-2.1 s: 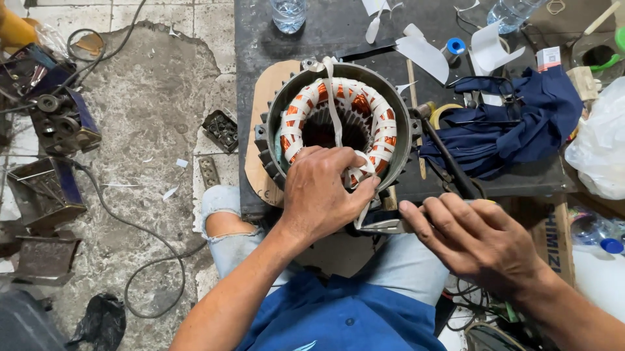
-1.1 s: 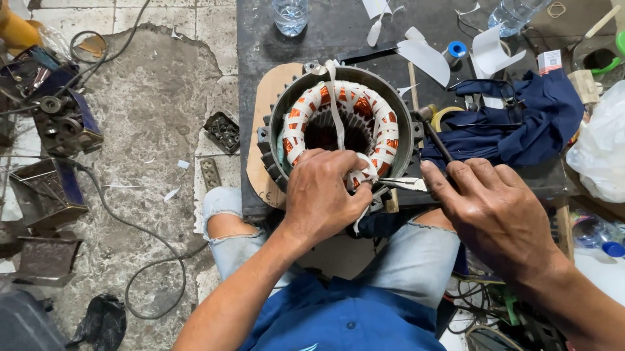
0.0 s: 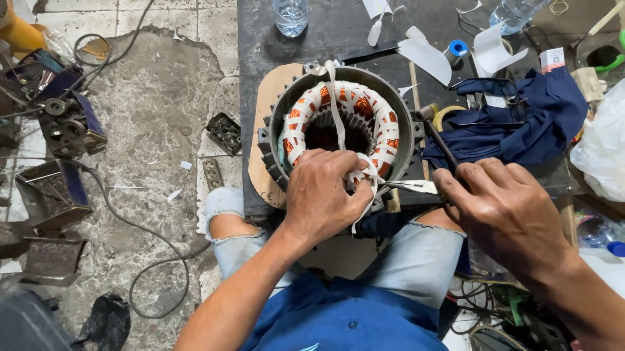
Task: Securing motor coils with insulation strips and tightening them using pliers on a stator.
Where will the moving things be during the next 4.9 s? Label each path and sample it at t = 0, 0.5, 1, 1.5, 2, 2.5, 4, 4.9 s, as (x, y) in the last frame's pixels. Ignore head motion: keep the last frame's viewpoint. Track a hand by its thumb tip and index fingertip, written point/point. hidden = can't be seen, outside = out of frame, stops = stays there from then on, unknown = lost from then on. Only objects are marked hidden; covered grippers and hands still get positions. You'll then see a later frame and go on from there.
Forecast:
yellow-handled needle-nose pliers: (430, 187) (387, 172) (399, 159) (389, 163) (391, 169) (418, 172) hidden (420, 165)
left hand: (359, 183)/(357, 175) (363, 183)/(353, 179) (362, 183)/(363, 169) (363, 183)/(362, 169) (363, 183)/(361, 170) (362, 180)/(361, 172) (377, 178)/(362, 169) (366, 183)/(364, 172)
right hand: (448, 182)/(440, 171) (382, 184)/(391, 171) (393, 181)/(393, 169) (383, 182)/(389, 168) (391, 185)/(390, 175) (394, 200)/(399, 189) (408, 175)/(397, 170) (384, 211)/(386, 205)

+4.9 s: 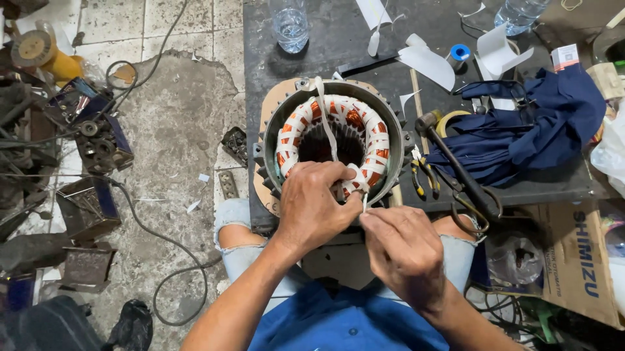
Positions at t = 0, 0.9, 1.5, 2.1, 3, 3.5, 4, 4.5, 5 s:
yellow-handled needle-nose pliers: (421, 171) (421, 171) (421, 171) (421, 171) (418, 167) (442, 150) (440, 189) (415, 188) (414, 185)
left hand: (352, 193)/(352, 182) (343, 198)/(351, 179) (342, 201)/(351, 178) (349, 196)/(350, 176) (352, 193)/(350, 175) (351, 194)/(349, 176) stops
right hand: (367, 220)/(367, 214) (369, 192)/(373, 177) (371, 192)/(368, 178) (427, 191)/(428, 179) (417, 176)/(426, 164) (433, 169)/(437, 163) (466, 200)/(442, 168) (448, 195)/(421, 161) (443, 184)/(439, 178)

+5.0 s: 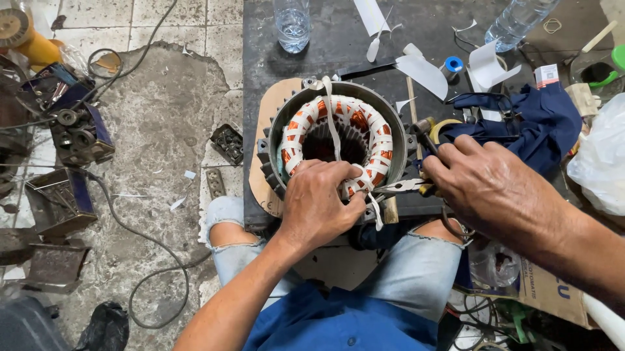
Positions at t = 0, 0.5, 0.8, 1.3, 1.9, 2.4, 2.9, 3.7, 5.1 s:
yellow-handled needle-nose pliers: (418, 185) (414, 175) (411, 190) (423, 176) (420, 191) (417, 198) (436, 197) (420, 194) (428, 184)
left hand: (355, 194)/(355, 180) (356, 193)/(355, 177) (355, 191)/(356, 176) (356, 191)/(355, 177) (354, 192)/(355, 177) (355, 192)/(357, 176) (357, 191)/(357, 175) (355, 192)/(358, 175) (364, 183)/(361, 178)
right hand: (446, 185)/(443, 179) (446, 169)/(435, 162) (437, 176)/(436, 175) (461, 178)/(428, 157) (449, 194)/(433, 164) (447, 195)/(444, 205) (444, 198)/(434, 188) (446, 193)/(434, 161) (456, 186)/(435, 156)

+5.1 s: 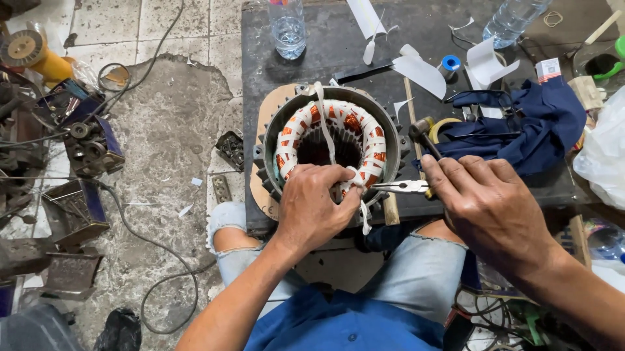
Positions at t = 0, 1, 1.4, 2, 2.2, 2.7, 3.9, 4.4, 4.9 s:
yellow-handled needle-nose pliers: (420, 186) (411, 189) (424, 187) (409, 194) (407, 196) (404, 205) (413, 198) (409, 202) (418, 193)
left hand: (356, 188)/(354, 182) (355, 189)/(353, 180) (361, 190)/(350, 182) (353, 191)/(352, 182) stops
right hand: (448, 188)/(426, 158) (441, 187)/(421, 162) (459, 209)/(437, 170) (433, 190)/(418, 169) (431, 192)/(416, 172) (422, 201)/(412, 179) (441, 201)/(425, 170) (434, 204)/(423, 175) (448, 197)/(439, 197)

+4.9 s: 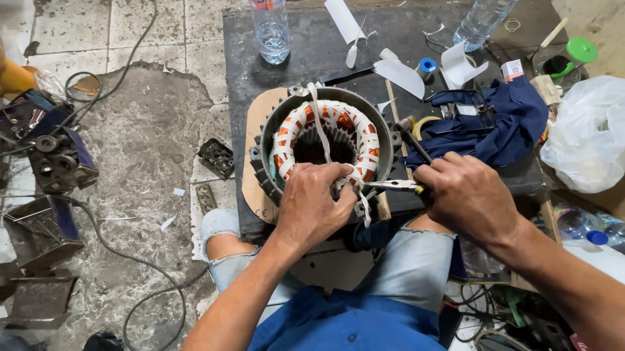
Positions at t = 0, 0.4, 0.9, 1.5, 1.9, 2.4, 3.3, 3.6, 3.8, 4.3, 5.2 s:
yellow-handled needle-nose pliers: (410, 185) (419, 176) (409, 183) (407, 196) (400, 196) (401, 199) (405, 188) (402, 188) (401, 189) (398, 191) (396, 191)
right hand: (437, 187)/(430, 188) (446, 172)/(426, 147) (402, 195)/(401, 185) (429, 196)/(415, 165) (425, 194)/(419, 175) (431, 195)/(418, 185) (428, 190)/(415, 165) (427, 190)/(410, 163) (424, 190)/(409, 164) (418, 191)/(408, 165) (414, 194)/(404, 169)

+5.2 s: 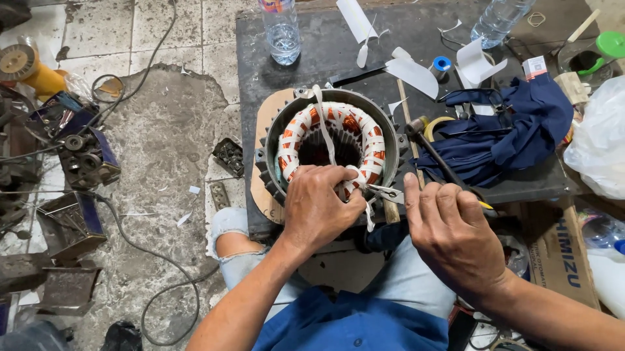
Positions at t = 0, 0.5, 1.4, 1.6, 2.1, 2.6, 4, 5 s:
yellow-handled needle-nose pliers: (400, 196) (408, 184) (402, 176) (401, 180) (411, 182) (417, 173) (407, 175) (409, 178)
right hand: (419, 199)/(410, 173) (434, 180)/(429, 186) (432, 167)/(410, 161) (434, 166)/(412, 155) (426, 185)/(430, 178) (429, 176)/(414, 157) (428, 173)/(427, 168) (433, 168)/(414, 146)

